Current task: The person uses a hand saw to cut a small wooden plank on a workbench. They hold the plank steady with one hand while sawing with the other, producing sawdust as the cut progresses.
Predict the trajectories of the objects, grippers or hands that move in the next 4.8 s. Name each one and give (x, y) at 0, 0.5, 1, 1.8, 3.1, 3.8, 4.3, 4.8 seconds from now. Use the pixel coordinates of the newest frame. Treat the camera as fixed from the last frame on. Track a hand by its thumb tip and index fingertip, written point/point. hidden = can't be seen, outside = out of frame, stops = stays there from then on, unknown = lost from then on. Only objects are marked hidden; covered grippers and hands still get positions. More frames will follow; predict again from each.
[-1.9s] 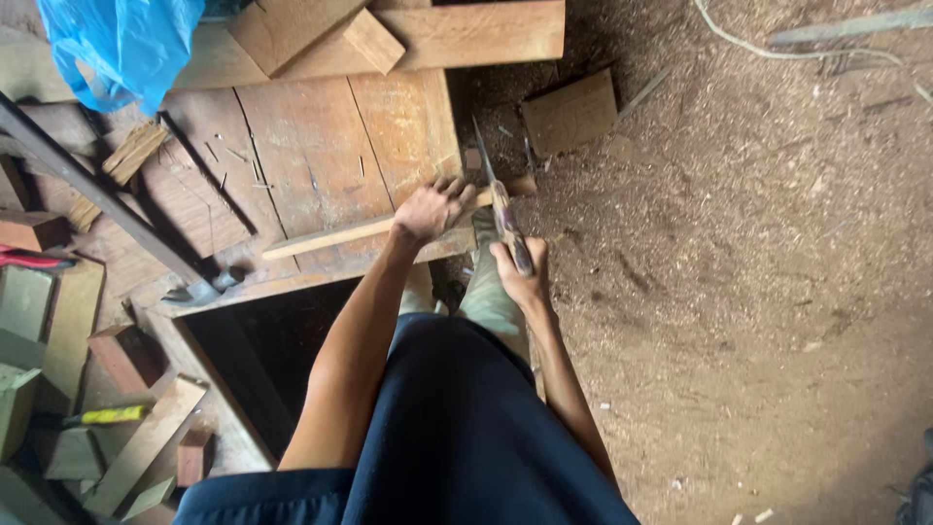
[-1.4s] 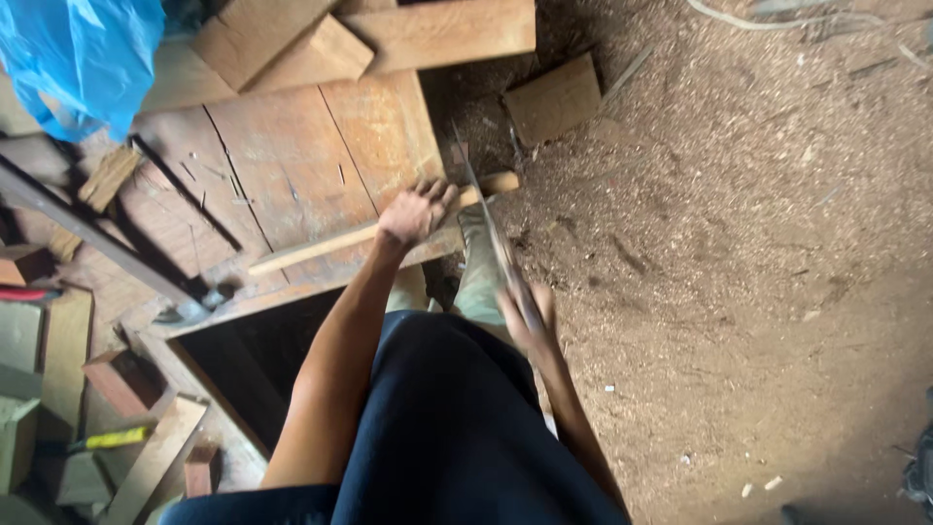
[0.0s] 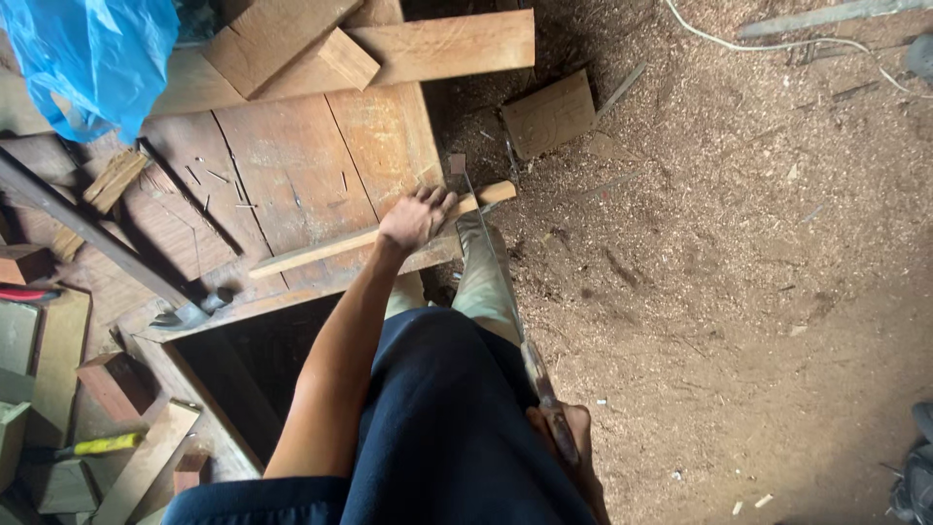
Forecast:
hand saw with wooden handle: (526, 343) (488, 228) (493, 238) (489, 231) (513, 284) (507, 315) (478, 217) (478, 208)
narrow light wooden plank: (375, 235) (376, 236) (378, 239) (376, 236) (361, 201) (363, 218) (367, 217) (360, 210)
left hand: (447, 220)/(447, 197) (444, 221)/(450, 196) (448, 222)/(452, 196) (447, 219)/(455, 191) (441, 164)/(416, 151) (444, 182)/(432, 166) (442, 182)/(431, 174) (440, 177)/(429, 164)
right hand: (530, 405)/(540, 426) (487, 286)/(490, 300) (493, 287)/(494, 280) (488, 274)/(487, 285) (511, 340)/(520, 362) (510, 381)/(518, 406) (477, 269)/(484, 290) (476, 260)/(483, 276)

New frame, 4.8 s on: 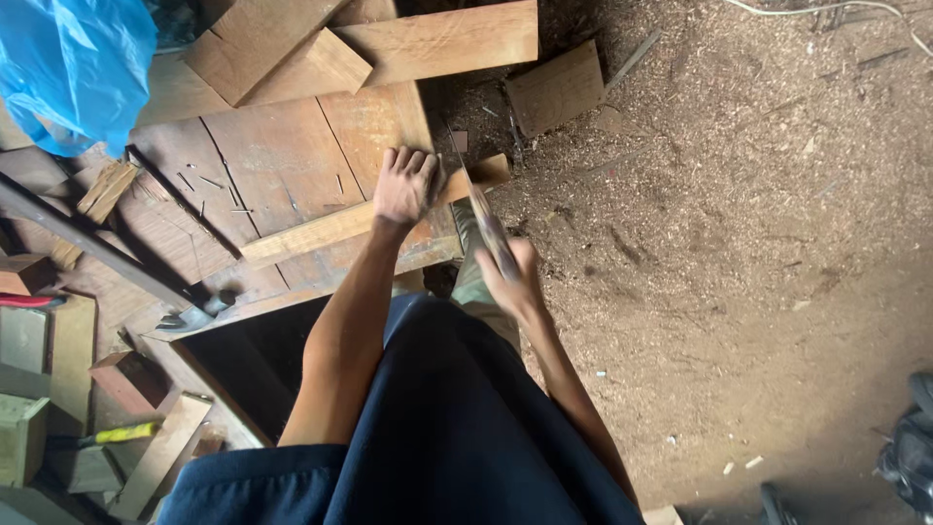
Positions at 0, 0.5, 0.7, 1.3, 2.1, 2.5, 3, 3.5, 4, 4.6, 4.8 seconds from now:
hand saw with wooden handle: (484, 213) (511, 294) (509, 286) (523, 296) (490, 218) (491, 232) (491, 241) (482, 232) (537, 351) (495, 234) (539, 357)
narrow light wooden plank: (369, 216) (375, 224) (374, 228) (371, 222) (378, 235) (374, 228) (378, 235) (369, 224) (376, 224) stops
left hand: (446, 180)/(435, 167) (443, 180)/(434, 174) (444, 178)/(431, 170) (449, 220)/(434, 186) (458, 231)/(442, 208) (459, 242)/(449, 217) (455, 228)/(444, 203) (447, 225)/(435, 201) (453, 220)/(435, 194) (459, 224)/(441, 198) (455, 221)/(443, 192)
right hand: (484, 264)/(491, 279) (505, 348)/(517, 373) (503, 341)/(519, 365) (523, 350)/(531, 375) (489, 262)/(494, 286) (489, 276)/(490, 293) (487, 289)/(497, 316) (483, 290)/(493, 316) (543, 417)/(551, 436) (496, 283)/(504, 307) (544, 421)/(552, 442)

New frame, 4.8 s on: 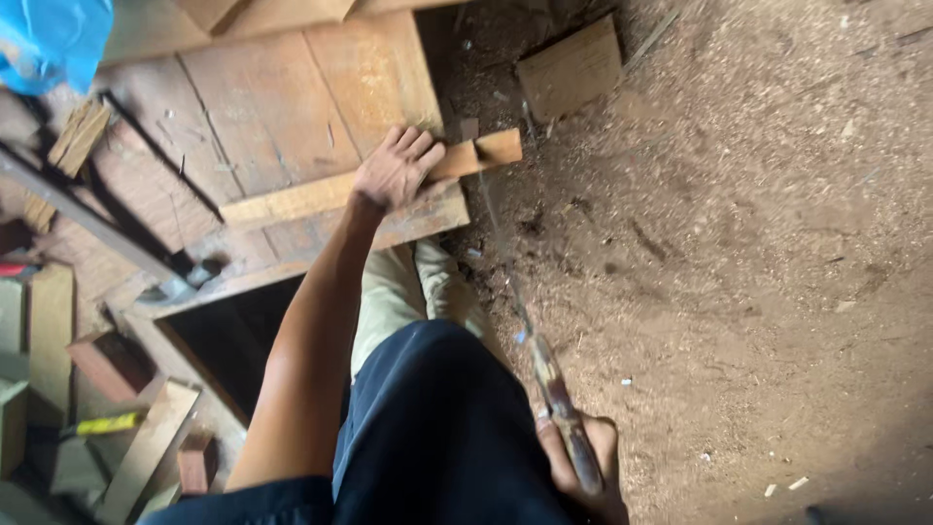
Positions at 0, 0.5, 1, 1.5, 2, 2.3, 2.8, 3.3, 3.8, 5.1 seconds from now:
hand saw with wooden handle: (535, 338) (488, 204) (489, 188) (534, 329) (489, 183) (535, 320) (494, 220) (479, 169) (518, 305) (533, 315)
right hand: (537, 408)/(545, 432) (488, 272)/(489, 293) (488, 252)/(494, 263) (535, 394)/(541, 417) (490, 252)/(500, 279) (540, 393)/(547, 415) (493, 284)/(497, 305) (481, 223)/(488, 245) (517, 356)/(526, 379) (526, 371)/(530, 362)

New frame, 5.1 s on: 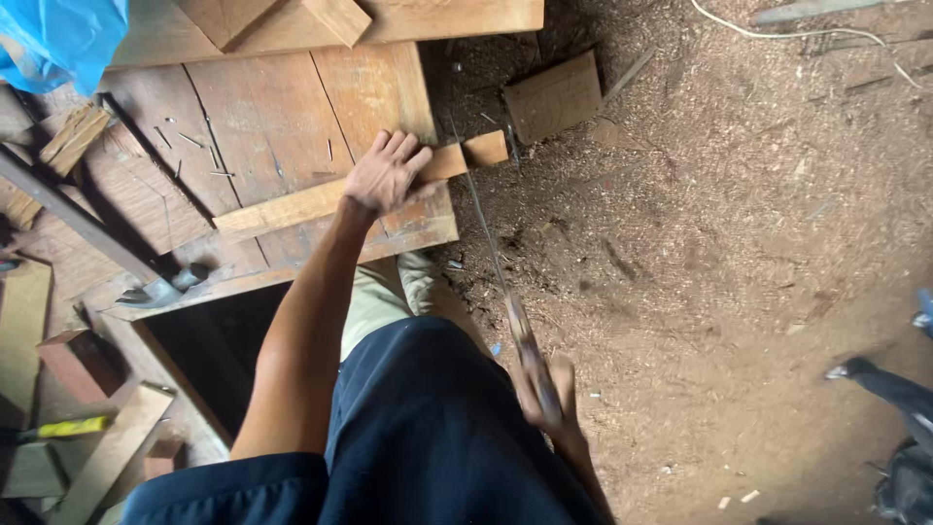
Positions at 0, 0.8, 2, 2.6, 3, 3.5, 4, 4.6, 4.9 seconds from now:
hand saw with wooden handle: (515, 306) (507, 274) (460, 172) (461, 178) (454, 166) (489, 264) (494, 253) (486, 258) (469, 209)
narrow light wooden plank: (353, 191) (344, 181) (339, 182) (340, 189) (334, 184) stops
left hand: (435, 182)/(416, 152) (429, 175)/(414, 142) (430, 174)/(412, 133) (412, 172)/(416, 160) (405, 169)/(418, 152) (414, 167)/(413, 143) (411, 161)/(415, 141) stops
right hand: (508, 361)/(511, 352) (507, 338)/(514, 365) (458, 218)/(461, 233) (452, 212)/(451, 218) (450, 206)/(455, 224) (491, 320)/(494, 343) (493, 320)/(492, 346) (486, 311)/(492, 344) (464, 243)/(467, 283)

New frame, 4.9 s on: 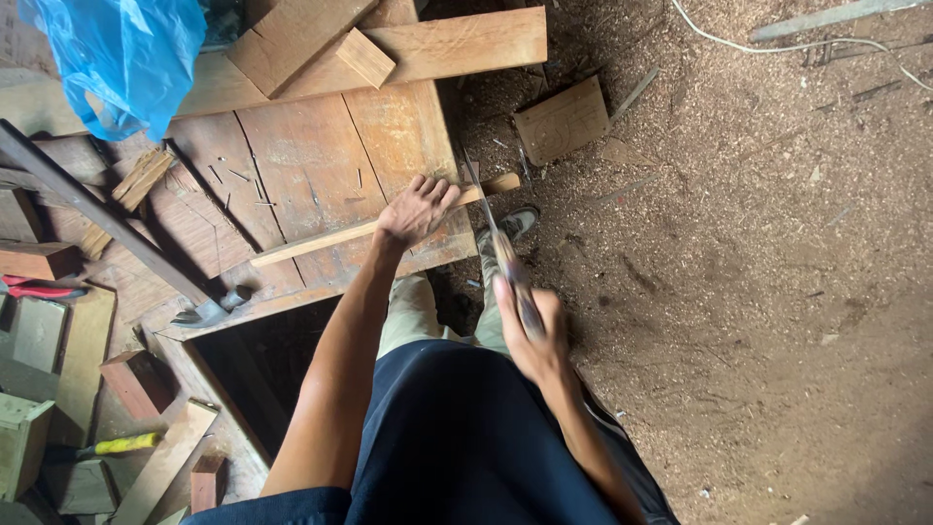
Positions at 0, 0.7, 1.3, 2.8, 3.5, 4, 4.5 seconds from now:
hand saw with wooden handle: (504, 251) (509, 253) (502, 248) (496, 224) (489, 225) (502, 262) (493, 231)
right hand: (500, 283)/(503, 321) (505, 292)/(506, 325) (503, 281)/(510, 319) (492, 258)/(497, 291) (487, 257)/(490, 287) (500, 298)/(503, 330) (489, 259)/(491, 288)

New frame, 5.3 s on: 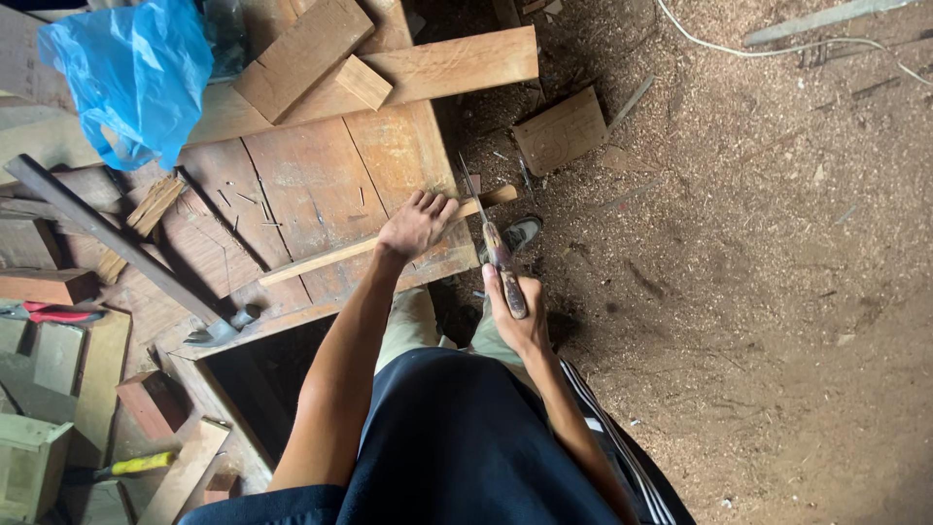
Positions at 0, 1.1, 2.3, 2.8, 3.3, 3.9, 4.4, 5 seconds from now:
hand saw with wooden handle: (491, 239) (489, 228) (496, 243) (489, 217) (493, 233) (499, 262) (520, 288) (514, 276)
right hand: (488, 273)/(490, 299) (485, 256)/(490, 289) (493, 279)/(496, 311) (479, 237)/(489, 271) (489, 266)/(492, 296) (496, 302)/(503, 328) (517, 340)/(528, 366) (509, 319)/(519, 344)

